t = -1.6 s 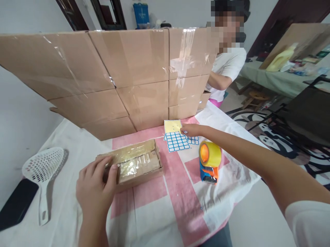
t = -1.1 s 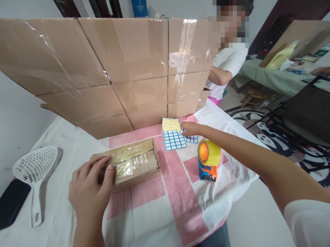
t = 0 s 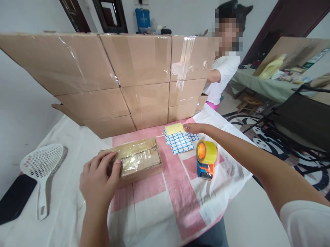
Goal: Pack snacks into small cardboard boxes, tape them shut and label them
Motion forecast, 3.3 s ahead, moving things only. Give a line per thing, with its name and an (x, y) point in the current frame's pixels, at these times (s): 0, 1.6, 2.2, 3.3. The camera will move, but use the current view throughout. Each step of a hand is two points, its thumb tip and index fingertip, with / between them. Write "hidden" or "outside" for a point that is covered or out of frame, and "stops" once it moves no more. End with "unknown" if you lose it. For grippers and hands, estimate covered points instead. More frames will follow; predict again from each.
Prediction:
small blue-edged sticker label: hidden (187, 136) (165, 153) (151, 154)
left hand: (116, 160)/(116, 154) (117, 162)/(117, 155) (96, 165)/(99, 158) unknown
right hand: (185, 131)/(183, 131) (189, 141)/(188, 141) (166, 152)/(165, 151) (149, 154)/(147, 154)

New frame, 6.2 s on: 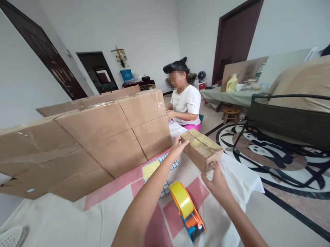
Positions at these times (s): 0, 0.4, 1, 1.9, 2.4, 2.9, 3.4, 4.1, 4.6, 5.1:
small taped cardboard box: (202, 150) (181, 133) stops
small taped cardboard box: (23, 188) (23, 188) (30, 171) outside outside outside outside outside outside outside
red snack packet: hidden (22, 186) (31, 181) (116, 244) outside outside outside outside outside outside
left hand: (187, 142)/(185, 139) (79, 202)/(83, 200) (20, 182)/(18, 178) outside outside outside outside outside outside outside
right hand: (199, 170)/(206, 158) (173, 150)/(178, 144) (21, 197)/(36, 187) outside/(138, 235) unknown

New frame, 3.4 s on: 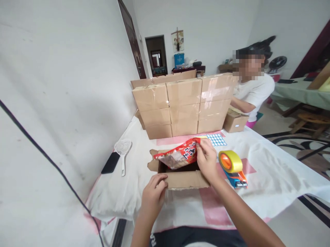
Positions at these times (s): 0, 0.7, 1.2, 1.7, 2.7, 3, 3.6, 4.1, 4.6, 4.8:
small taped cardboard box: (179, 173) (180, 171) (178, 167) (177, 159) (173, 158) (174, 157) (173, 155) (176, 157) (173, 156) (172, 157)
red snack packet: (179, 154) (185, 158) (174, 157) (176, 157) (176, 157) (176, 157) hidden hidden hidden hidden
tape dispenser with yellow tape roll: (232, 167) (232, 167) (232, 167) (232, 167) (232, 167) (232, 167) (232, 167) (233, 167) (241, 168) (242, 169)
left hand: (162, 185)/(168, 187) (171, 180)/(171, 167) (170, 176)/(165, 166) (164, 173)/(161, 161) (161, 154)/(159, 144) (160, 178)/(156, 159) (159, 160)/(154, 150) (165, 156)/(167, 144) (177, 165)/(173, 152) (177, 164)/(174, 153)
right hand: (199, 145)/(195, 147) (208, 154)/(206, 161) (194, 155)/(193, 160) (196, 156)/(190, 149) (192, 161)/(184, 157) (201, 158)/(186, 155) (191, 156)/(188, 148) (213, 156)/(217, 147) (243, 156)/(245, 154) (245, 158)/(253, 155)

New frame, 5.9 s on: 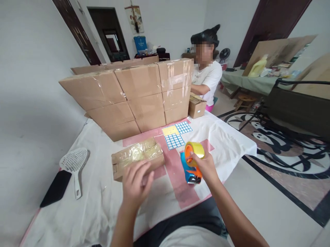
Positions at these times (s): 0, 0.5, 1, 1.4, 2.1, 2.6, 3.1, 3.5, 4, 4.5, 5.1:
tape dispenser with yellow tape roll: (192, 162) (185, 169) (190, 173) (195, 170) (194, 156) (196, 163) (185, 172) (185, 165) (193, 163) (197, 138) (196, 138)
left hand: (154, 170)/(152, 159) (188, 185)/(179, 160) (185, 187)/(178, 171) (190, 192)/(194, 195) (187, 193)/(190, 196) (182, 188)/(182, 200) (182, 193)/(180, 205) (179, 186)/(177, 197) (167, 186)/(163, 203) (157, 185)/(158, 184) (154, 184)/(146, 173)
right hand: (189, 150)/(189, 151) (187, 192)/(176, 174) (194, 185)/(184, 177) (198, 193)/(183, 177) (207, 142)/(196, 142) (210, 150)/(198, 153) (195, 153)/(185, 155) (191, 155)/(185, 158) (201, 151)/(191, 153) (194, 133)/(195, 133) (158, 173)/(159, 177)

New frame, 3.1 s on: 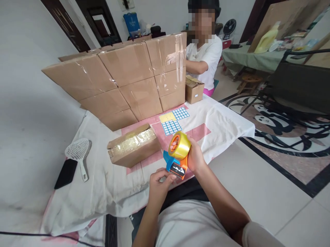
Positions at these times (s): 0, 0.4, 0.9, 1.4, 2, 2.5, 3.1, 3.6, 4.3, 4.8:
small taped cardboard box: (134, 145) (134, 145) (134, 145) (134, 145) (134, 145) (132, 141) (132, 140) (130, 138) (129, 134) (129, 134)
tape dispenser with yellow tape roll: (177, 154) (178, 149) (185, 146) (193, 123) stops
half-used yellow and blue label sheet: (170, 123) (170, 123) (170, 123) (170, 123) (170, 123) (170, 123) (170, 123) (166, 124) (164, 112) (165, 126)
left hand: (174, 173)/(173, 183) (172, 167)/(171, 177) (162, 168)/(159, 182) (151, 167)/(154, 167) (149, 166)/(142, 158) (132, 146)/(121, 135) (144, 148)/(144, 139) (145, 146)/(144, 138) (147, 144)/(146, 137) (172, 130)/(157, 117)
right hand: (186, 136)/(178, 139) (183, 138)/(179, 142) (193, 134)/(184, 137) (189, 119)/(191, 118) (150, 156)/(151, 160) (132, 126)/(136, 130) (161, 107)/(162, 103) (168, 116)/(166, 114) (166, 104)/(163, 100) (161, 129)/(161, 129)

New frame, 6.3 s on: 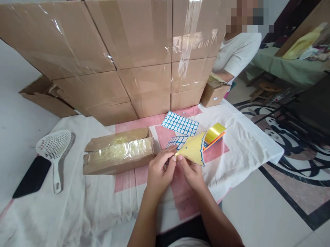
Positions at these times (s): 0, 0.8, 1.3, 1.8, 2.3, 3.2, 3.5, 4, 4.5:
small taped cardboard box: (120, 152) (120, 152) (120, 152) (113, 150) (115, 151) (118, 165) (268, 108) (258, 112) (231, 104)
half-used yellow and blue label sheet: (190, 148) (183, 114) (182, 121) stops
small blue-edged sticker label: hidden (157, 151) (160, 172) (147, 151) (148, 154) hidden hidden hidden hidden
left hand: (175, 158)/(179, 153) (153, 153)/(159, 152) (153, 167)/(154, 160) (101, 158)/(67, 153) (102, 160)/(75, 152) (91, 164)/(71, 160) (210, 94)/(199, 77) unknown
right hand: (177, 157)/(174, 153) (189, 122)/(189, 121) (160, 168)/(162, 172) (149, 152)/(152, 157) (147, 153)/(151, 159) (143, 194)/(146, 161) (246, 157)/(247, 139) (238, 135)/(252, 128) (237, 115)/(237, 108)

